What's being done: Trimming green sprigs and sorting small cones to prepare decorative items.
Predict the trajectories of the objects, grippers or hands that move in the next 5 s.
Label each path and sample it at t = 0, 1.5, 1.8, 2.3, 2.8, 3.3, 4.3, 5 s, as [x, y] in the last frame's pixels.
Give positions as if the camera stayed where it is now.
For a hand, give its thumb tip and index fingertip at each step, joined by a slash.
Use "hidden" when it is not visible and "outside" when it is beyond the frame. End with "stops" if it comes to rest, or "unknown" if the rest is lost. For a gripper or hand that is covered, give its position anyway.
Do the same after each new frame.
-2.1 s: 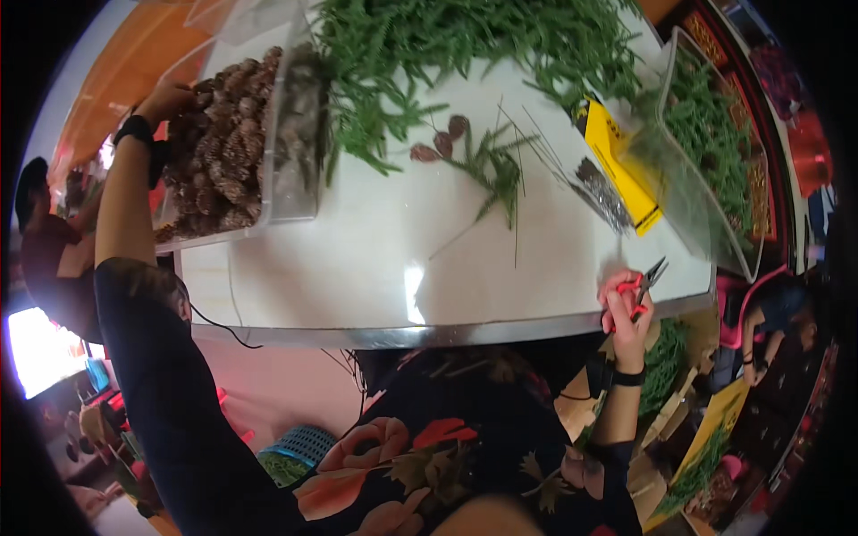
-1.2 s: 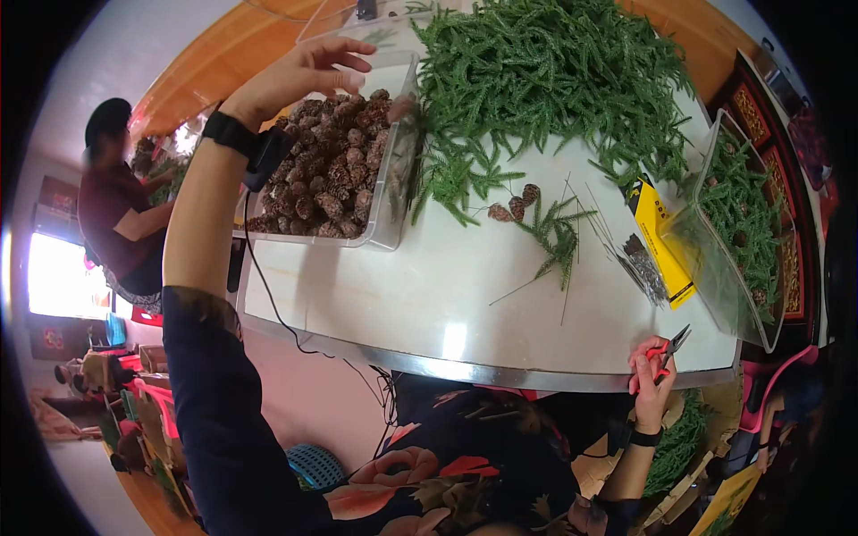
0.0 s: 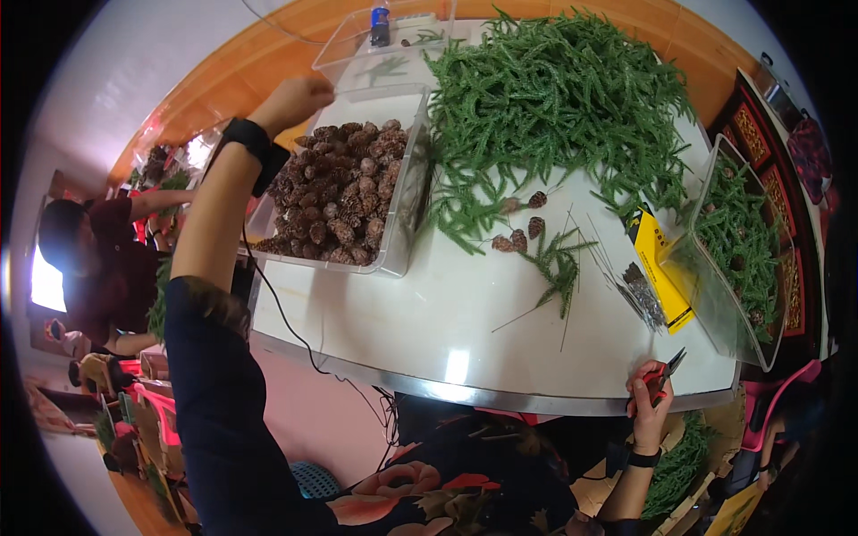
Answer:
left hand: [334, 99]/[331, 99] [279, 165]/[279, 154] [315, 153]/[308, 151] [334, 137]/[329, 132] [375, 116]/[373, 108] [395, 115]/[376, 119] [410, 127]/[397, 129] [414, 109]/[410, 108]

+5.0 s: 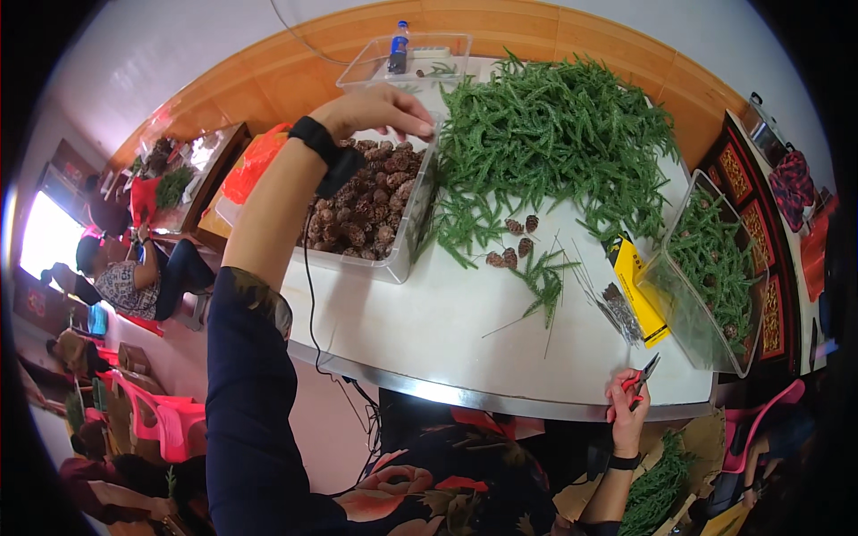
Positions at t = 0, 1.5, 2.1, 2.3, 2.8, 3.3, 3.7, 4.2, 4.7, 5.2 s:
small pine cone: hidden hidden hidden hidden [336, 127] [473, 215] stops
left hand: [427, 132]/[422, 132] [297, 150]/[299, 144] [285, 171]/[281, 171] [290, 164]/[285, 165] [316, 135]/[315, 141] [341, 140]/[340, 134] [335, 130]/[333, 128] [399, 170]/[409, 151] [406, 206]/[418, 182] [366, 140]/[367, 152]

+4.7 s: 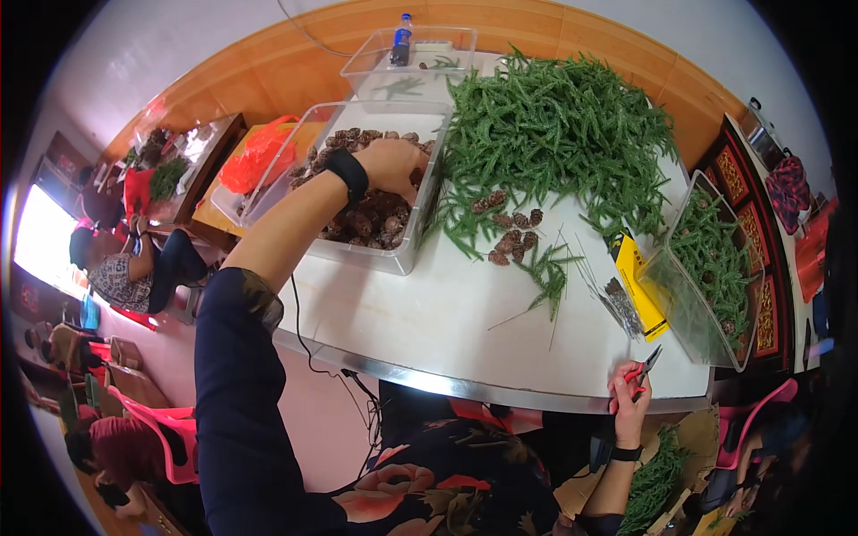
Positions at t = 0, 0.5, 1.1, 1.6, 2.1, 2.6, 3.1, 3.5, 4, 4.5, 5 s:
small pine cone: hidden hidden hidden hidden hidden [477, 179] [498, 193] stops
left hand: [412, 197]/[424, 173] [374, 129]/[374, 142] [411, 88]/[419, 104] [397, 152]/[398, 148] [368, 123]/[372, 119] [392, 161]/[395, 151] [392, 172]/[394, 169] [402, 111]/[399, 113] [356, 183]/[372, 173] [348, 182]/[353, 175] [374, 150]/[367, 159]

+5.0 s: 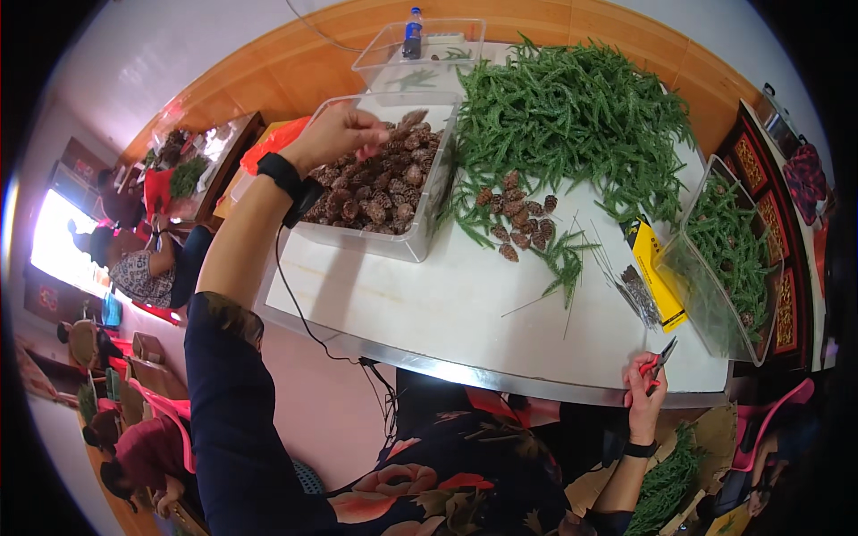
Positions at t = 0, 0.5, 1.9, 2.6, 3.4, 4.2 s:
small pine cone: [413, 118] [482, 174] stops
left hand: [386, 140]/[380, 148] [379, 188]/[385, 180] [405, 149]/[414, 139] [357, 188]/[362, 176] [430, 81]/[445, 64] [362, 141]/[364, 134]

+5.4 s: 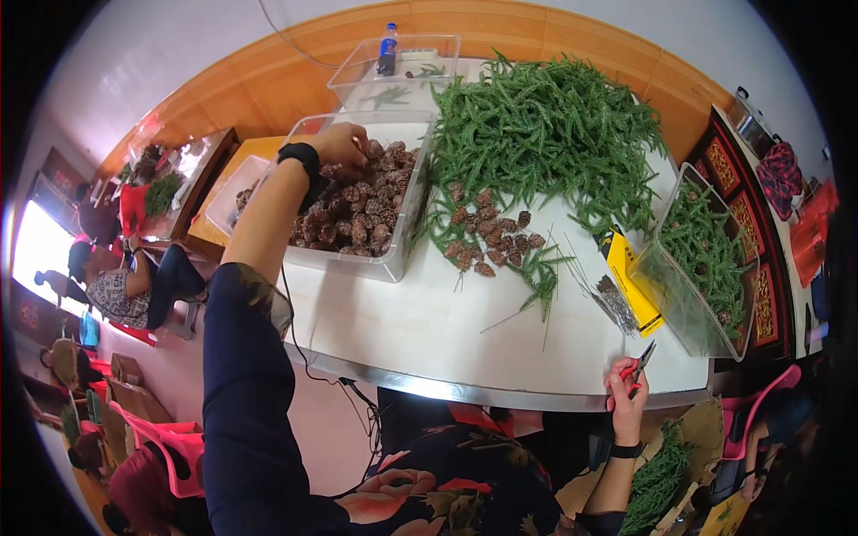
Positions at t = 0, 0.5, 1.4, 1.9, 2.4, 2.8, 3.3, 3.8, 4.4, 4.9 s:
red-handled pliers: [637, 368] [639, 369] [585, 338] [612, 318] stops
green sprig: [540, 275] [540, 275] [540, 275] [540, 275] [540, 275] [540, 275] [540, 275] [544, 284] [552, 260] [529, 251]
small wired pine cone: hidden hidden [357, 301] [475, 295] [517, 281] [535, 293] [625, 291] [608, 285] [562, 296] [569, 288]
left hand: [362, 162]/[361, 151] [331, 182]/[335, 179] [360, 294]/[384, 273] [462, 288]/[474, 263] [504, 269]/[520, 265] [525, 276]/[540, 282] [595, 237]/[590, 220] [523, 262]/[529, 256] [522, 261]/[528, 243] [511, 258]/[508, 249]
right hand: [616, 374]/[619, 366] [617, 372]/[620, 366] [576, 352]/[595, 327] [542, 332]/[551, 309] [542, 290]/[537, 276] [547, 293]/[548, 281] [642, 279]/[633, 281] [628, 271]/[619, 275] [574, 280]/[572, 283] [577, 275]/[574, 277]

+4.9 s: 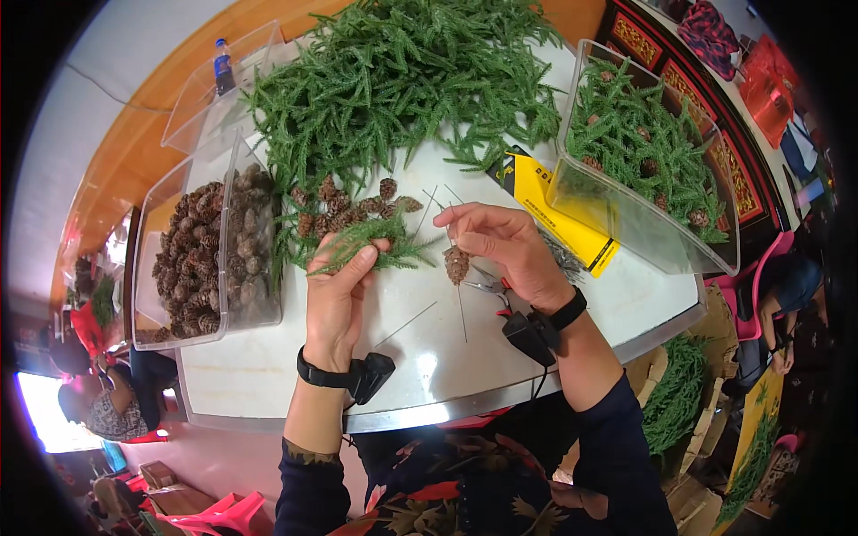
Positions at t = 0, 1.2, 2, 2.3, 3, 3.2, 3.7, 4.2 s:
green sprig: [377, 244] [381, 242] [380, 251] [381, 260] [388, 263] [392, 264] [399, 250] [401, 245]
small wired pine cone: [456, 264] [426, 309] [423, 302] [425, 306] [424, 301] [426, 292] [429, 274] [431, 275]
left hand: [373, 252]/[365, 242] [368, 258]/[363, 242] [376, 257]/[365, 234] [382, 270]/[375, 250] [385, 273]/[371, 258] [392, 277]/[380, 257] [360, 264]/[384, 241] [376, 259]/[366, 217]
right hand: [459, 244]/[458, 247] [427, 310]/[429, 301] [428, 303]/[431, 296] [433, 304]/[435, 296] [428, 294]/[428, 286] [429, 284]/[429, 276] [432, 263]/[434, 260] [438, 253]/[435, 259]

